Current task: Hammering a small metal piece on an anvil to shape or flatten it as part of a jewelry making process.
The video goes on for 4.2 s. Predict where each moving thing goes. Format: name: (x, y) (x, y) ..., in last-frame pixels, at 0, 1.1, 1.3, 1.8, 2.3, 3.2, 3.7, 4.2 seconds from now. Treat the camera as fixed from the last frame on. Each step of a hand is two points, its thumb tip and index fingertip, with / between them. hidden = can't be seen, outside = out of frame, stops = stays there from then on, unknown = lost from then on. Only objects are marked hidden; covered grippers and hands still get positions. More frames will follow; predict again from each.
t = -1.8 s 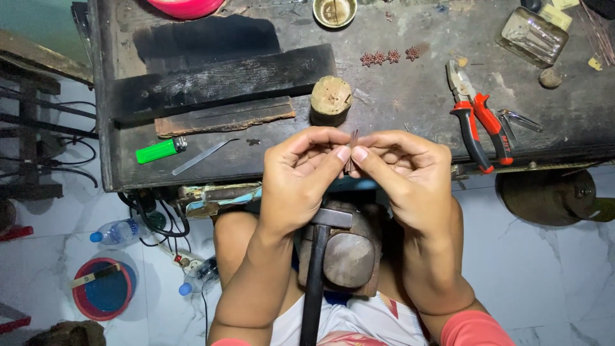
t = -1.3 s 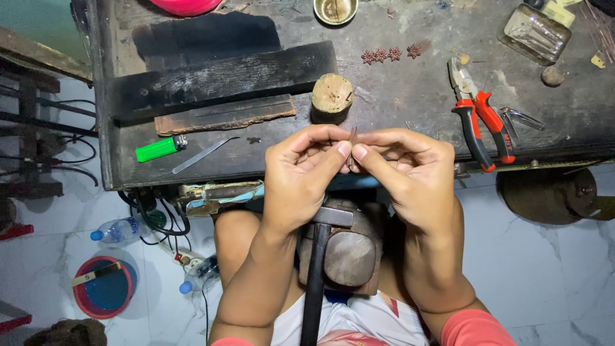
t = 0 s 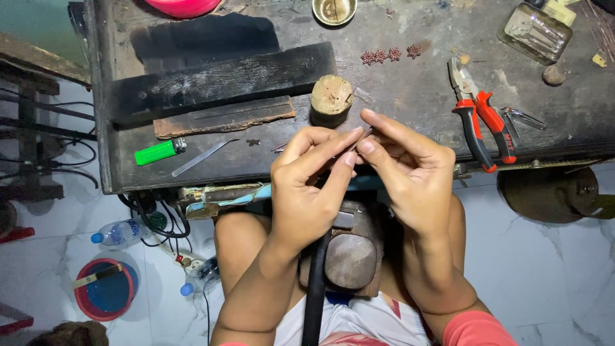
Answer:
short copper wire piece: (357, 142) (373, 149) (370, 148) (364, 141) (362, 142) (378, 140) stops
short copper wire piece: (356, 142) (373, 148) (370, 147) (363, 140) (361, 141) (379, 139) stops
left hand: (347, 150)/(354, 129) (364, 174)/(365, 161) (363, 172)/(364, 160) (357, 166)/(354, 157) (357, 164)/(354, 158) (367, 167)/(369, 157) (366, 166)/(366, 158) (367, 165)/(367, 161)
right hand: (363, 140)/(366, 115) (379, 140)/(386, 123) (377, 140)/(380, 128) (367, 149)/(374, 121) (365, 151)/(373, 123) (379, 140)/(391, 114) stops

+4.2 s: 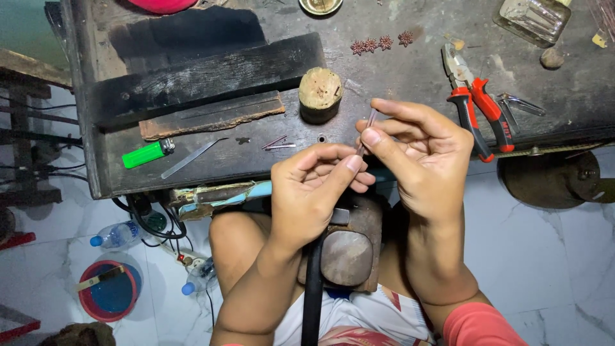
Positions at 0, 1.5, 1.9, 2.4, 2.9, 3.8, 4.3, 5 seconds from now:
short copper wire piece: (366, 132) (352, 133) (353, 132) (356, 128) (353, 129) hidden hidden hidden
short copper wire piece: (364, 132) (352, 133) (351, 132) (354, 127) (352, 130) (350, 140) stops
left hand: (358, 162)/(358, 158) (346, 156)/(355, 156) (345, 153)/(347, 151) (348, 152)/(348, 151) (246, 144)/(248, 140) (266, 147)/(268, 145) (264, 144)/(261, 152) (297, 228)/(302, 239)
right hand: (366, 135)/(377, 105) (360, 139)/(365, 115) (358, 141)/(363, 119) (356, 131)/(365, 115) (362, 139)/(356, 123) (411, 170)/(414, 163) (419, 251)/(415, 249) (358, 281)/(364, 261)

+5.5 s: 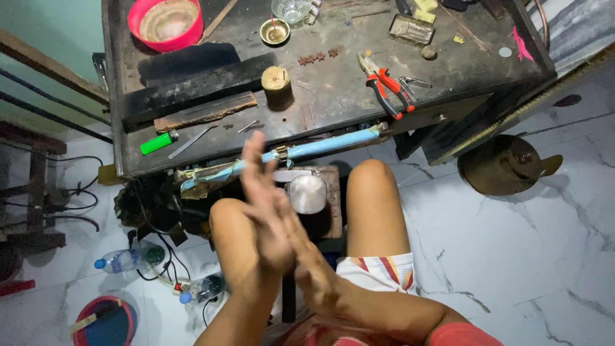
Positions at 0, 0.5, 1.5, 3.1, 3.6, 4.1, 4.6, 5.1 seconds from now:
left hand: (240, 210)/(251, 149) (229, 188)/(225, 142) (324, 193)/(321, 177) (329, 184)/(325, 172) (328, 185)/(324, 173) (328, 187)/(324, 174) (321, 192)/(319, 176) (283, 254)/(272, 243)
right hand: (306, 233)/(279, 195) (289, 233)/(273, 208) (445, 27)/(445, 32) outside unknown

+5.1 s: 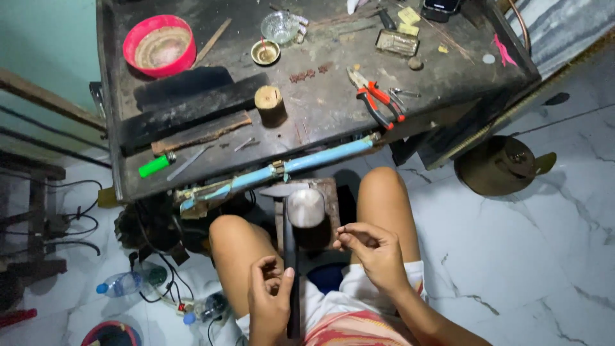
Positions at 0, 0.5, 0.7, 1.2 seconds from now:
black-handled hammer: (290, 240) (291, 245) (289, 244) (261, 290)
short copper wire piece: (338, 234) (327, 245) (315, 243) (305, 228)
left hand: (288, 270)/(276, 260) (298, 276)/(314, 271) (291, 272)/(307, 275) (289, 326)/(280, 327)
right hand: (342, 235)/(338, 232) (325, 255)/(324, 246) (313, 256)/(312, 246) (302, 238)/(302, 236)

